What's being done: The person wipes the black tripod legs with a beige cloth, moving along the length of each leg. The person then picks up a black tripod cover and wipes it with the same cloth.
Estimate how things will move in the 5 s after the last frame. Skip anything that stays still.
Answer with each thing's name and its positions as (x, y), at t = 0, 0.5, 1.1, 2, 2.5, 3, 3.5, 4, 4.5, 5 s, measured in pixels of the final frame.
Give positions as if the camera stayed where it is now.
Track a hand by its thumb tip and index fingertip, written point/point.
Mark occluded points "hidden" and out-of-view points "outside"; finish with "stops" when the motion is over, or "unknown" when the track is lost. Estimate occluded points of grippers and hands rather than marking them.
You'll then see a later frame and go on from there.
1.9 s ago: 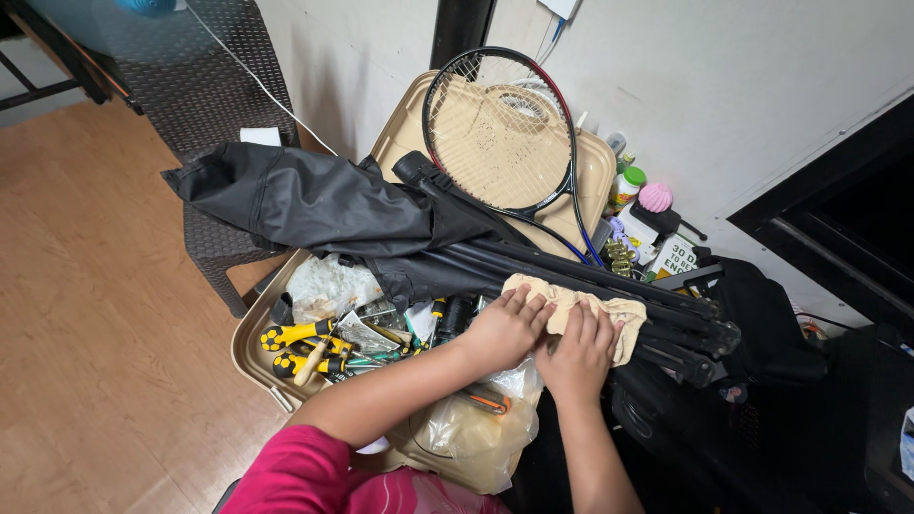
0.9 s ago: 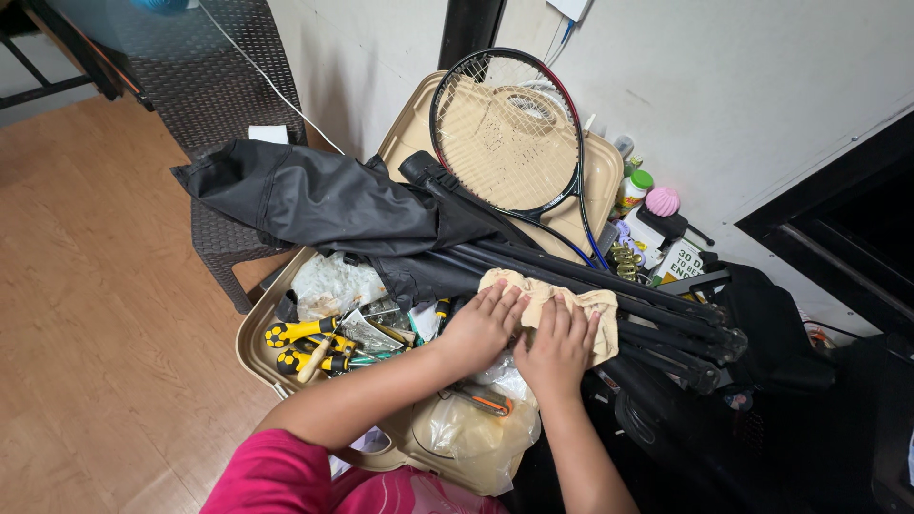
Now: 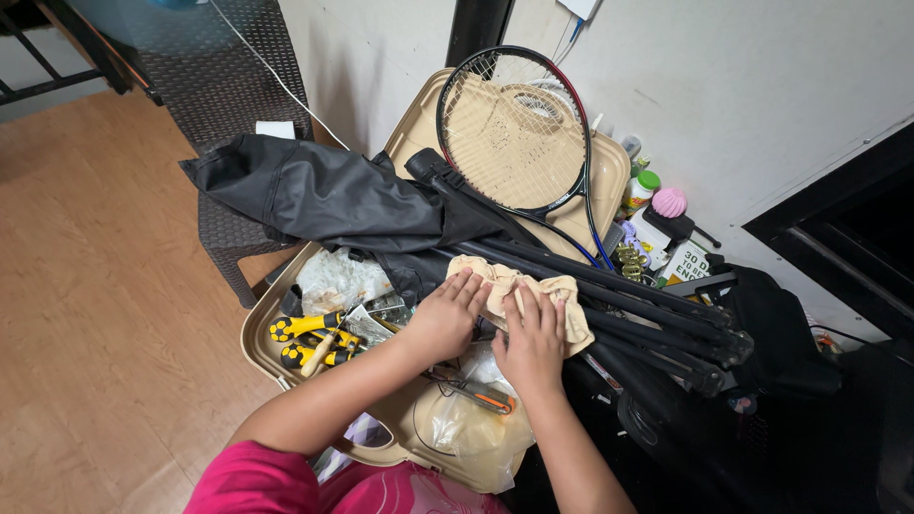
beige cloth: (514, 287) (519, 286) (559, 297) (607, 313) (636, 322) (645, 328) (617, 318) (554, 301) (480, 235) (441, 217)
left hand: (466, 324)/(484, 282) (472, 325)/(496, 284) (506, 340)/(532, 295) (566, 344)/(584, 305) (593, 352)/(615, 316) (605, 353)/(625, 321) (569, 344)/(599, 312) (447, 252)/(457, 225) (386, 243)/(376, 215) (358, 240)/(352, 219)
right hand: (500, 336)/(508, 295) (509, 332)/(518, 296) (543, 336)/(559, 305) (591, 343)/(614, 316) (621, 347)/(647, 323) (628, 347)/(657, 326) (606, 341)/(627, 319) (572, 299)/(591, 279) (438, 242)/(462, 197) (404, 228)/(388, 200)

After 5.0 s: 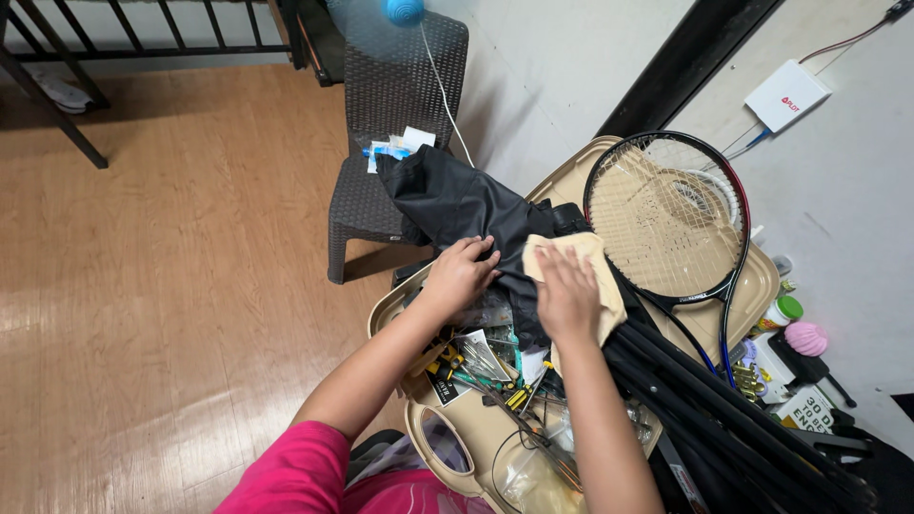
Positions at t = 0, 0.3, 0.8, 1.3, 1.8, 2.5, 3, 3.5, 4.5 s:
beige cloth: (583, 283) (547, 287) (551, 305) (552, 288) (542, 290) (529, 309) (554, 348) (569, 298) (524, 291)
left hand: (495, 274)/(498, 253) (478, 277)/(490, 252) (511, 284)/(513, 252) (535, 291)/(544, 250) (513, 297)/(517, 270) (495, 321)/(495, 295) (525, 335)/(540, 314) (533, 296)/(553, 268) (484, 300)/(497, 271)
right hand: (541, 279)/(538, 248) (506, 290)/(497, 269) (530, 315)/(522, 300) (540, 303)/(573, 254) (519, 308)/(533, 265) (513, 329)/(507, 300) (570, 350)/(557, 325) (541, 320)/(567, 279) (505, 323)/(511, 280)

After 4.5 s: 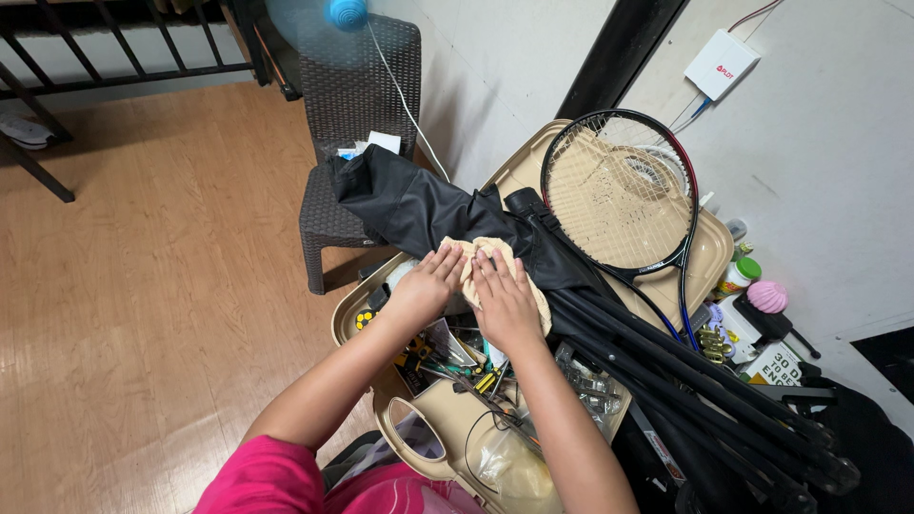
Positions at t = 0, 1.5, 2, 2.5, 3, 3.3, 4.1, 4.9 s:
beige cloth: (490, 271) (497, 242) (478, 248) (475, 267) (481, 284) (482, 294) (489, 279) (475, 299)
left hand: (453, 285)/(461, 255) (452, 239)/(466, 209) (431, 251)/(440, 225) (431, 280)/(440, 254) (439, 298)/(444, 275) (447, 305)/(455, 279) (455, 282)/(462, 256) (439, 299)/(450, 280)
right hand: (475, 305)/(475, 262) (474, 258)/(487, 218) (465, 267)/(458, 225) (469, 293)/(457, 255) (476, 310)/(462, 284) (488, 313)/(475, 290) (491, 298)/(483, 266) (479, 341)/(487, 292)

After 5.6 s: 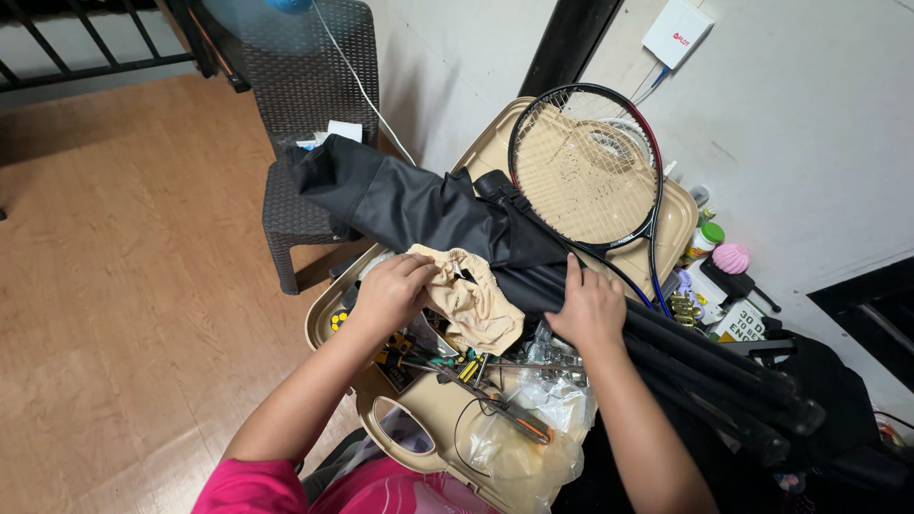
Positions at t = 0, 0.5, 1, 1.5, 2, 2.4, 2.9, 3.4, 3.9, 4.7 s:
beige cloth: (468, 297) (471, 324) (486, 340) (489, 335) (499, 340) (494, 343) (481, 336) (472, 330) (453, 318) (453, 318)
folded black tripod with black fabric: (536, 271) (562, 268) (634, 262) (657, 256) (651, 258) (627, 269) stops
black tube case (tripod cover): (540, 228) (540, 228) (540, 228) (540, 228) (540, 228) (540, 228) (591, 322) (588, 335) (607, 336) (570, 354)
left hand: (428, 290)/(435, 267) (456, 291)/(441, 288) (513, 297)/(494, 288) (508, 300)/(494, 289) (511, 307)/(497, 297) (505, 309)/(496, 293) (487, 299)/(478, 284) (480, 283)/(470, 257) (485, 240)/(472, 232) (453, 234)/(448, 230)
right hand: (550, 314)/(574, 256) (576, 306)/(601, 261) (645, 293)/(687, 254) (659, 287)/(708, 262) (660, 297)/(697, 278) (622, 308)/(650, 285) (589, 353)/(613, 297) (592, 365)/(595, 315) (624, 376)/(601, 326) (578, 367)/(557, 345)

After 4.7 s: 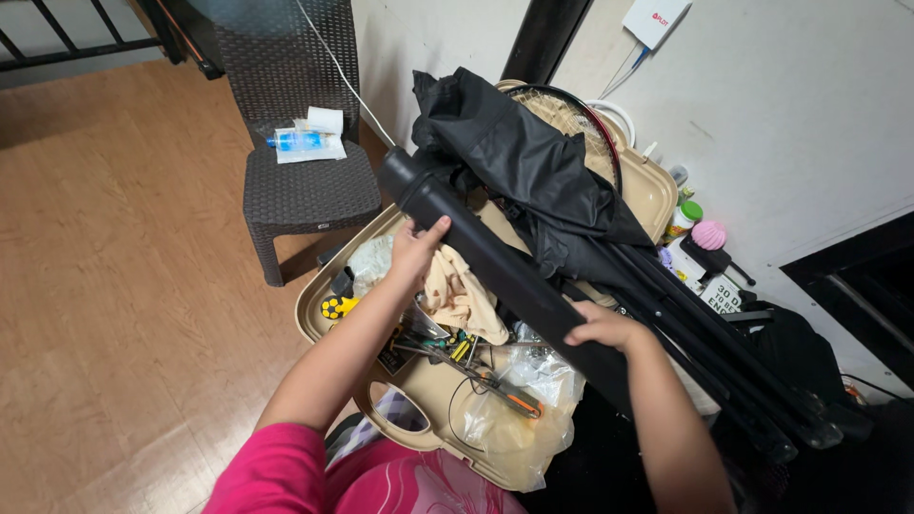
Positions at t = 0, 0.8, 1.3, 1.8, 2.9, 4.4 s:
beige cloth: (460, 296) (460, 296) (460, 296) (555, 319) (563, 320) (593, 323)
black tube case (tripod cover): (564, 326) (525, 316) (516, 311) (565, 329) stops
left hand: (445, 217)/(439, 214) (408, 220)/(386, 229) (428, 230)/(389, 208) (551, 292)/(549, 262) (513, 330)/(519, 292) (546, 349)/(560, 304)
right hand: (570, 342)/(549, 323) (512, 319)/(524, 286) (493, 321)/(506, 280) (570, 312)/(588, 286) (520, 342)/(518, 314) (544, 360)/(579, 322)

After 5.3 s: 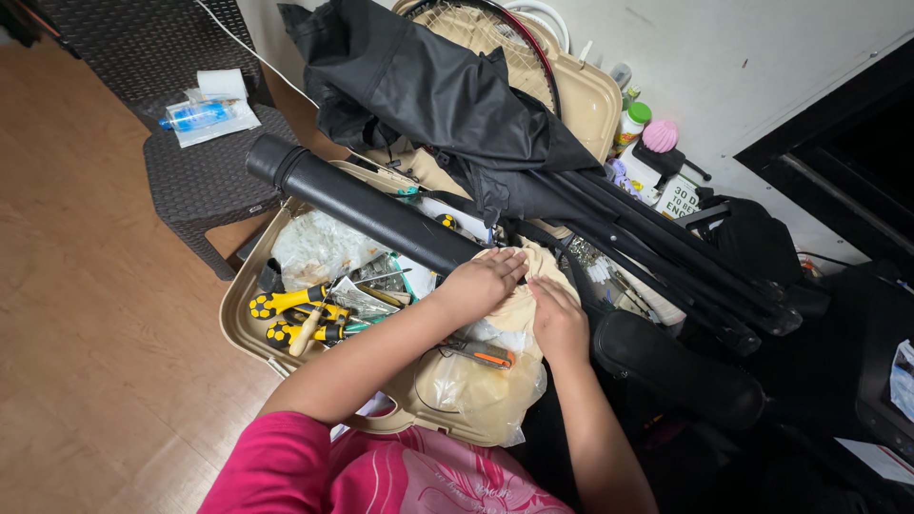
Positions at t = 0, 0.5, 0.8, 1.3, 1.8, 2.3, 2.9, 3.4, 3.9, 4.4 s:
beige cloth: (527, 293) (527, 304) (529, 297) (510, 284) (523, 302) (526, 297) (514, 269) (483, 257) (446, 237) (388, 215)
left hand: (505, 288)/(522, 264) (504, 309)/(528, 291) (514, 290)/(533, 271) (484, 291)/(506, 264) (497, 309)/(519, 289) (515, 267)/(517, 240) (504, 289)/(521, 253) (477, 293)/(476, 237) (437, 271)/(432, 212) (391, 251)/(378, 188)
right hand: (541, 295)/(532, 283) (546, 318)/(534, 305) (548, 298)/(539, 287) (521, 299)/(515, 286) (541, 316)/(531, 304) (547, 280)/(555, 272) (510, 309)/(521, 280) (474, 305)/(486, 266) (425, 303)/(449, 241) (384, 290)/(392, 223)

